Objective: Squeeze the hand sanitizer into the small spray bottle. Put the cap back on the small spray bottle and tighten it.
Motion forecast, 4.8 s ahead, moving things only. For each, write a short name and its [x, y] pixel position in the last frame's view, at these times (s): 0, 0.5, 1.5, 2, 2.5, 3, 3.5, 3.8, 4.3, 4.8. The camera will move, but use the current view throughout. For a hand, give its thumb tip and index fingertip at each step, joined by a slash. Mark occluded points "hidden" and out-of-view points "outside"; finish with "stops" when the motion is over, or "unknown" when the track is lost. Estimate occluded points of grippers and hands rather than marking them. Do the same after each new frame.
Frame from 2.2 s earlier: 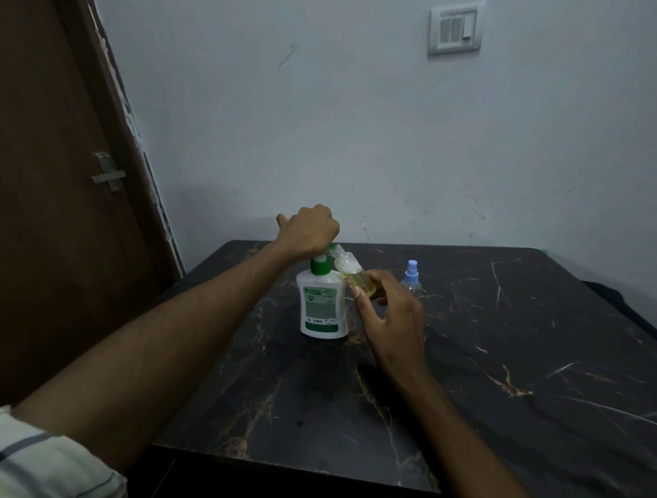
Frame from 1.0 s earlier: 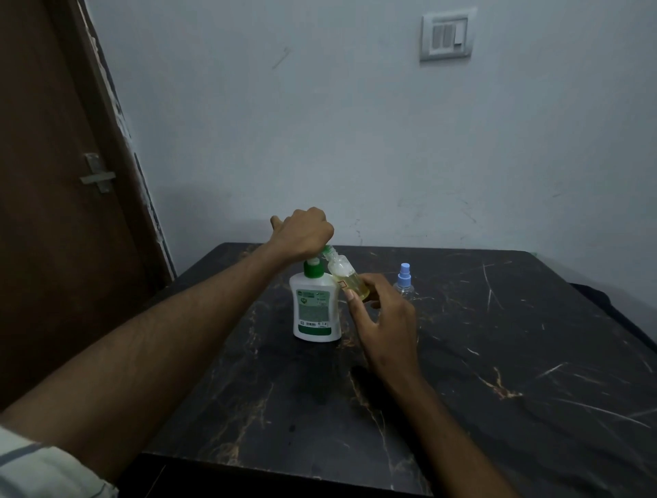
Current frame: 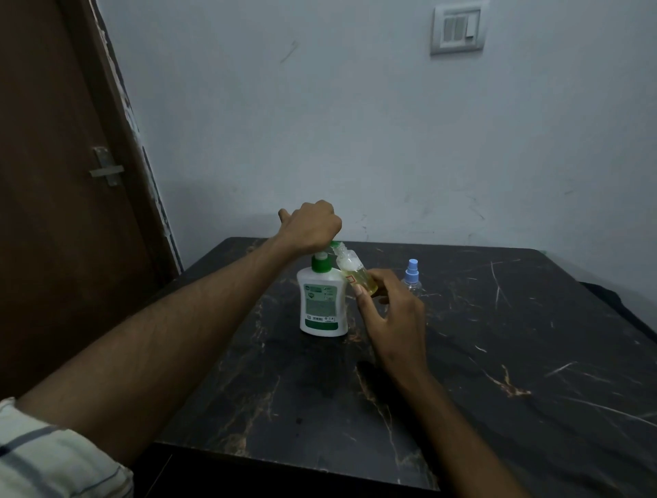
small spray bottle with yellow liquid: [357, 271] [358, 272] [356, 272] [374, 282] hidden hidden hidden hidden hidden [376, 332]
left hand: [327, 223]/[328, 227] [328, 222]/[328, 226] [329, 214]/[326, 220] [318, 203]/[321, 210] unknown
right hand: [357, 287]/[361, 275] [357, 287]/[361, 277] [357, 286]/[361, 276] [368, 300]/[374, 292] unknown

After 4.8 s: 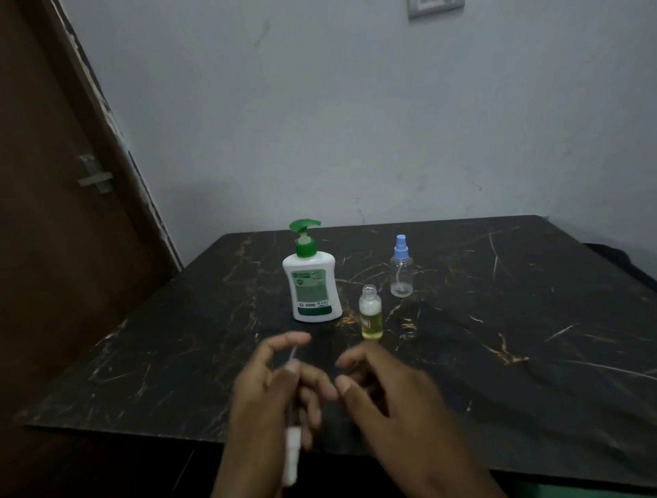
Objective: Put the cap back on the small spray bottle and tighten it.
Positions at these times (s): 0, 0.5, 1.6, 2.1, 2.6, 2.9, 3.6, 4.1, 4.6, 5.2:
white spray cap with tube: hidden [460, 316] [384, 254] [365, 278] [367, 279] [367, 282] [366, 283] stops

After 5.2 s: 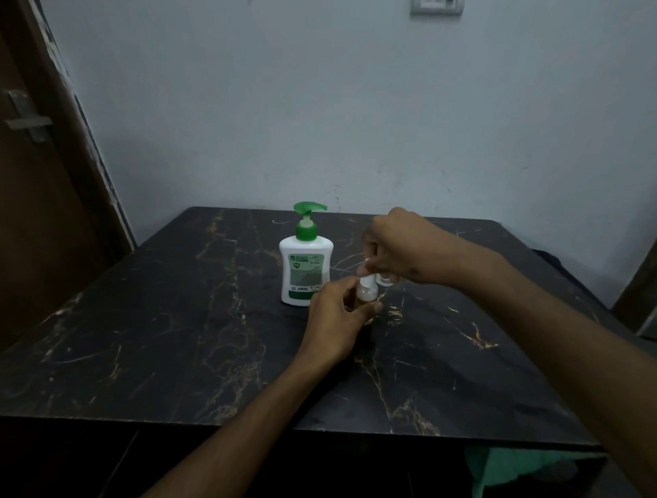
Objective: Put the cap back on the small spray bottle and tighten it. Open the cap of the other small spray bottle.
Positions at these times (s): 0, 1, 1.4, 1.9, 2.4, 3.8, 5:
small spray bottle with yellow liquid: [366, 298] [369, 276] stops
white spray cap with tube: [368, 274] [372, 252] stops
clear small spray bottle: [386, 279] [388, 266] [394, 274] [398, 311] [380, 339] [382, 341] [385, 336]
blue spray cap with tube: hidden [391, 239] [399, 245] [412, 272] [387, 302] [387, 307] [416, 254]
left hand: [379, 302]/[377, 289] [379, 279]/[372, 269] [379, 277]/[375, 265] [406, 333]/[392, 283] [390, 348]/[391, 318] [392, 349]/[389, 328] [393, 350]/[389, 329]
right hand: [359, 269]/[377, 264] [388, 275]/[398, 247] [392, 275]/[398, 256] [396, 314]/[404, 284] [371, 319]/[380, 296] [380, 304]/[372, 299] [428, 266]/[401, 271]

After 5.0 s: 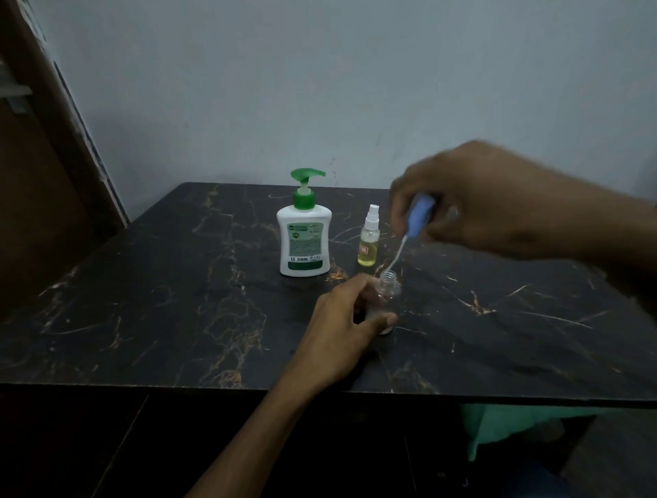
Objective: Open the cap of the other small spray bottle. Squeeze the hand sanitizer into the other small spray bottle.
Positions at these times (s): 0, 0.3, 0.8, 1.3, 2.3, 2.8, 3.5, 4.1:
clear small spray bottle: [385, 303] [381, 299] [342, 294] [344, 298] [344, 206] stops
blue spray cap with tube: [419, 215] [463, 203] [362, 264] [357, 262] [357, 260] [356, 258] hidden hidden
left hand: [393, 315]/[390, 295] [391, 311]/[381, 292] [357, 302]/[346, 293] [359, 306]/[351, 290] [290, 130]/[294, 134] [302, 161]/[299, 162] [311, 168]/[312, 174] [308, 166]/[309, 172]
right hand: [431, 227]/[403, 232] [455, 211]/[453, 199] [359, 261]/[372, 264] [353, 260]/[372, 259] [334, 228]/[349, 201] [337, 225]/[348, 191] [350, 236]/[359, 192] [349, 233]/[360, 192]

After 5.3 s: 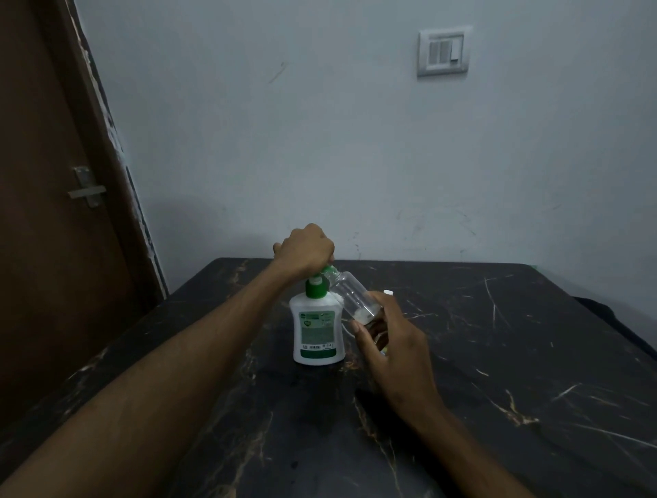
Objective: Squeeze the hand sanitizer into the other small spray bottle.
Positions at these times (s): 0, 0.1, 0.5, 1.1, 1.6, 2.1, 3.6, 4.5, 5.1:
left hand: [325, 251]/[327, 257] [325, 252]/[326, 258] [325, 254]/[326, 258] [328, 256]/[326, 258] [326, 253]/[323, 255] [330, 249]/[328, 255] [322, 240]/[322, 245] stops

